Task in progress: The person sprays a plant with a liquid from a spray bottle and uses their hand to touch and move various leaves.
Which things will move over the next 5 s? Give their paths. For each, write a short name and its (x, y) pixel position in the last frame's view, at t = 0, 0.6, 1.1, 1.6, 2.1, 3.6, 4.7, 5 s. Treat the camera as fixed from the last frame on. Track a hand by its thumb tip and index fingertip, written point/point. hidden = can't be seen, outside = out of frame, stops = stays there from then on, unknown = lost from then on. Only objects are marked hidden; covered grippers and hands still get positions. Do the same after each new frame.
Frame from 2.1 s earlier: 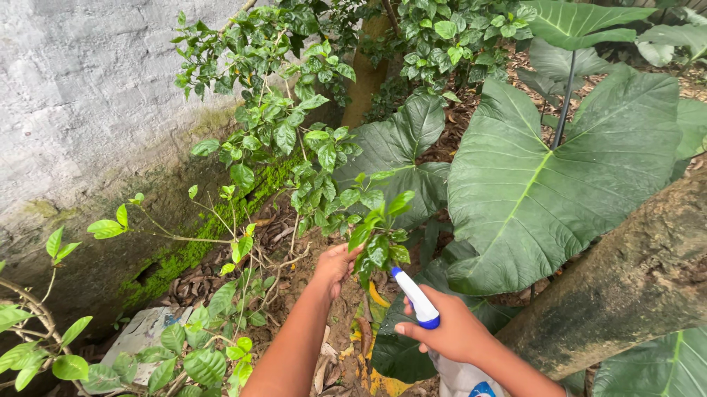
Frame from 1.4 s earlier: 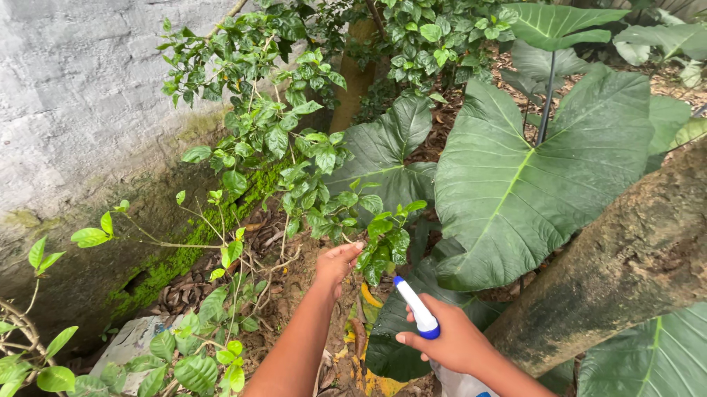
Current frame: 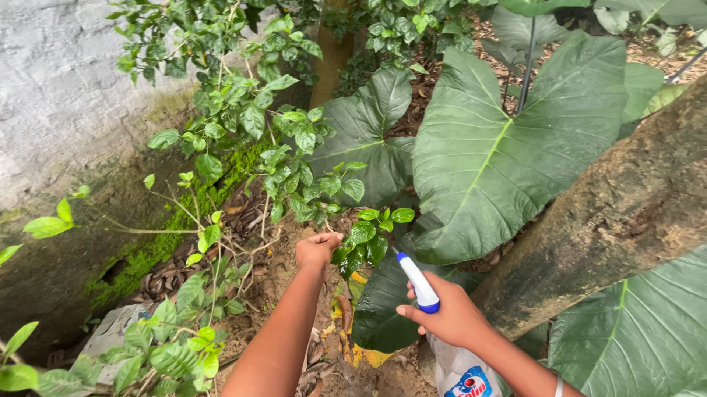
clear spray bottle with white and blue nozzle: (447, 347) (452, 339) (424, 322) (394, 310) (403, 267) (457, 225) (421, 220) (412, 231)
leafy shrub branch: (340, 212) (323, 209) (297, 207) (297, 207) (297, 207) (331, 173) (350, 147) (346, 155)
left hand: (341, 237)/(338, 238) (322, 240)/(316, 241) (287, 285)/(277, 286) (370, 378)/(369, 324) (382, 313)/(374, 291) (375, 214)/(360, 205) (385, 200)/(379, 197) (382, 215)/(377, 212)
right hand: (400, 310)/(408, 289) (413, 314)/(414, 280) (393, 316)/(387, 280) (369, 285)/(368, 250) (390, 258)/(396, 194) (438, 217)/(439, 196) (410, 232)/(406, 214) (399, 244)/(399, 221)

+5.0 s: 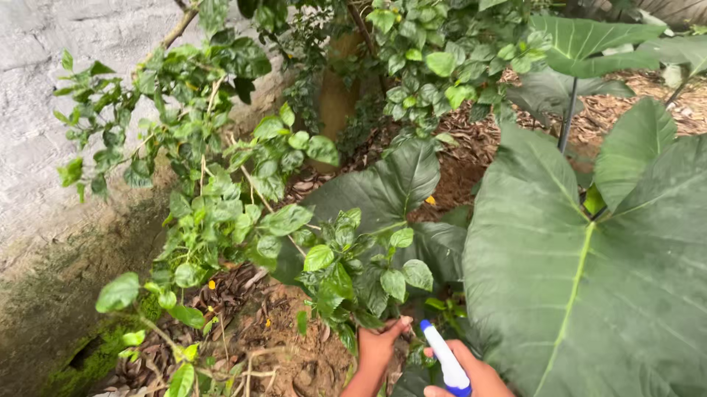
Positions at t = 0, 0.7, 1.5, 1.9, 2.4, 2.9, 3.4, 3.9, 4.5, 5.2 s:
clear spray bottle with white and blue nozzle: (451, 369) outside outside outside outside outside outside outside outside outside
leafy shrub branch: (362, 273) (361, 287) (365, 289) (361, 285) stops
left hand: (405, 323)/(399, 316) (412, 323)/(400, 312) (415, 329)/(404, 315) (418, 327)/(409, 320) (421, 328)/(418, 332) (425, 327)/(422, 332) (422, 328)/(417, 331) (419, 327)/(411, 329) (418, 326)/(404, 328) (412, 334)/(396, 329)
right hand: (433, 390)/(431, 349) outside/(426, 353) outside/(428, 386) outside/(426, 390) outside/(424, 382) outside/(417, 389) outside/(413, 381) outside/(409, 383) outside/(419, 390) outside/(416, 369)

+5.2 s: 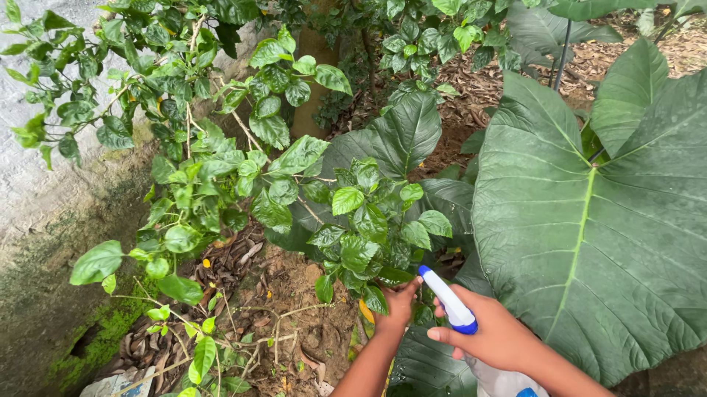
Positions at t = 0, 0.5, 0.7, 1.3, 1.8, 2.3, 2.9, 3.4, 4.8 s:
clear spray bottle with white and blue nozzle: (484, 358) (484, 357) (481, 349) (489, 342) (509, 341) (522, 342) (527, 335) (539, 331) (529, 313)
leafy shrub branch: (376, 229) (373, 227) (375, 227) (371, 222) (372, 212) (371, 207) (374, 209) (373, 211) (379, 209)
left hand: (420, 281)/(403, 279) (419, 278)/(401, 275) (420, 280)/(390, 273) (415, 273)/(385, 261) (421, 264)/(388, 254) (424, 260)/(394, 251) (428, 259)/(395, 250) (427, 261)/(392, 253) (414, 260)/(395, 254)
right hand: (433, 335)/(434, 304) (431, 332)/(429, 294) (430, 320)/(433, 292) (437, 307)/(437, 275) (452, 298)/(454, 271) (466, 303)/(469, 279) (471, 298)/(467, 263) (481, 285)/(485, 262) (476, 268)/(473, 238)

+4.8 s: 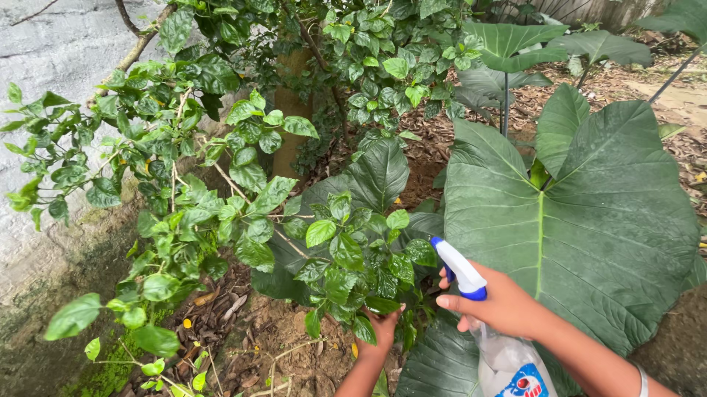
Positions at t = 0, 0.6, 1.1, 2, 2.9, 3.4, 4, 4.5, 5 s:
clear spray bottle with white and blue nozzle: (497, 340) (501, 348) (467, 374) (463, 382) (465, 368) (461, 362) (444, 351) (458, 366) (470, 371)
leafy shrub branch: (356, 256) (336, 287) (304, 310) (305, 307) (307, 301) (308, 307) (304, 306) (317, 307) (260, 302)
left hand: (394, 303)/(376, 300) (348, 348)/(321, 326) (305, 372)/(292, 350) (304, 370)/(290, 349) (295, 354)/(300, 345) (260, 365)/(274, 353) (261, 363)/(275, 350) (331, 379)/(314, 370) outside/(358, 394)
right hand: (445, 302)/(440, 274) (437, 314)/(435, 298) (406, 362)/(392, 331) (397, 376)/(393, 352) (402, 353)/(402, 335) (399, 349)/(393, 326) (377, 335)/(382, 318) (404, 345)/(400, 319) (424, 355)/(417, 321)

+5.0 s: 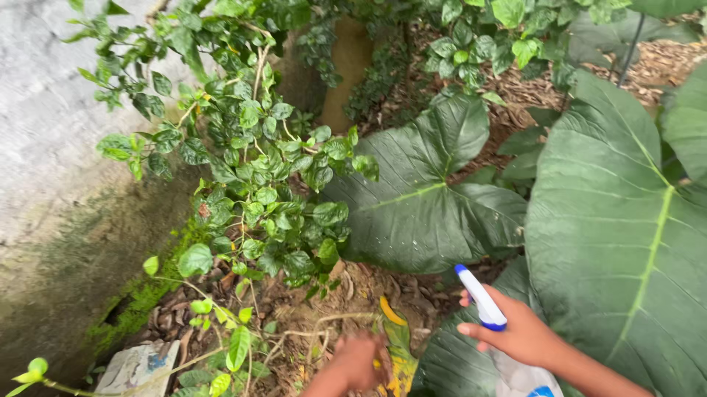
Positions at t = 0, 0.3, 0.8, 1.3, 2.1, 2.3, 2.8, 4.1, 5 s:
clear spray bottle with white and blue nozzle: (510, 355) (492, 336) (480, 313) (523, 342) (539, 333) (527, 327) (509, 325) (482, 313) (501, 319)
leafy shrub branch: (304, 240) (304, 240) (336, 242) (419, 221) (442, 204) (429, 199) (420, 215) (414, 182) (432, 167)
left hand: (384, 381)/(383, 342) (290, 363)/(304, 361) (320, 246)/(309, 234) (391, 224)/(389, 210) (418, 203)/(411, 196) (406, 210)/(405, 199) (400, 216)/(406, 211) (390, 193)/(392, 197) (407, 179)/(408, 181)
right hand: (462, 328)/(460, 291) (453, 321)/(452, 282) (449, 323)/(456, 282) (480, 340)/(493, 300) (503, 340)/(517, 294) (494, 336)/(505, 291) (479, 334)/(487, 288) (448, 311)/(459, 278) (468, 308)/(478, 298)

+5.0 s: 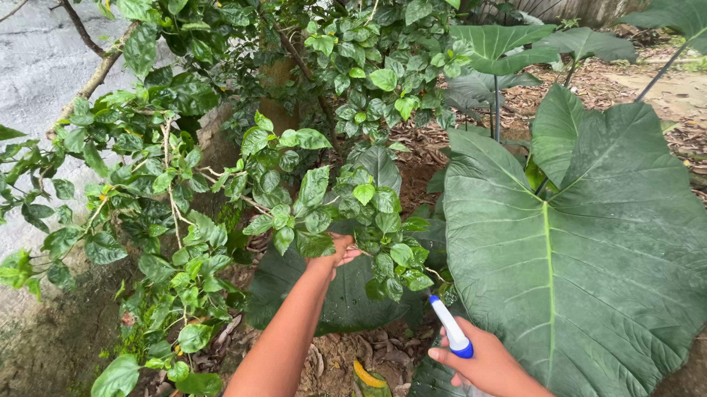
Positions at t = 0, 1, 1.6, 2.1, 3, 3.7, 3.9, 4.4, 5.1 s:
clear spray bottle with white and blue nozzle: (464, 355) (458, 371) (460, 377) (455, 373) (469, 379) (478, 337) (489, 318) (497, 279) (498, 262)
leafy shrub branch: (370, 223) (377, 214) (376, 210) (380, 206) (379, 205) (371, 187) (369, 175) (358, 140) (357, 119)
left hand: (351, 239)/(353, 240) (358, 228)/(358, 229) (359, 223)/(359, 222) (365, 221)/(366, 223) (365, 218)/(368, 222) (362, 199)/(360, 201) (360, 190)/(359, 192) (359, 163)/(358, 164) (359, 142)/(359, 145)
right hand: (432, 354)/(440, 340) (415, 352)/(421, 334) (415, 358)/(422, 332) (409, 353)/(421, 337) (417, 344)/(426, 317) (434, 287)/(440, 266) (438, 272)/(441, 247) (438, 230)/(443, 219) (446, 210)/(446, 193)

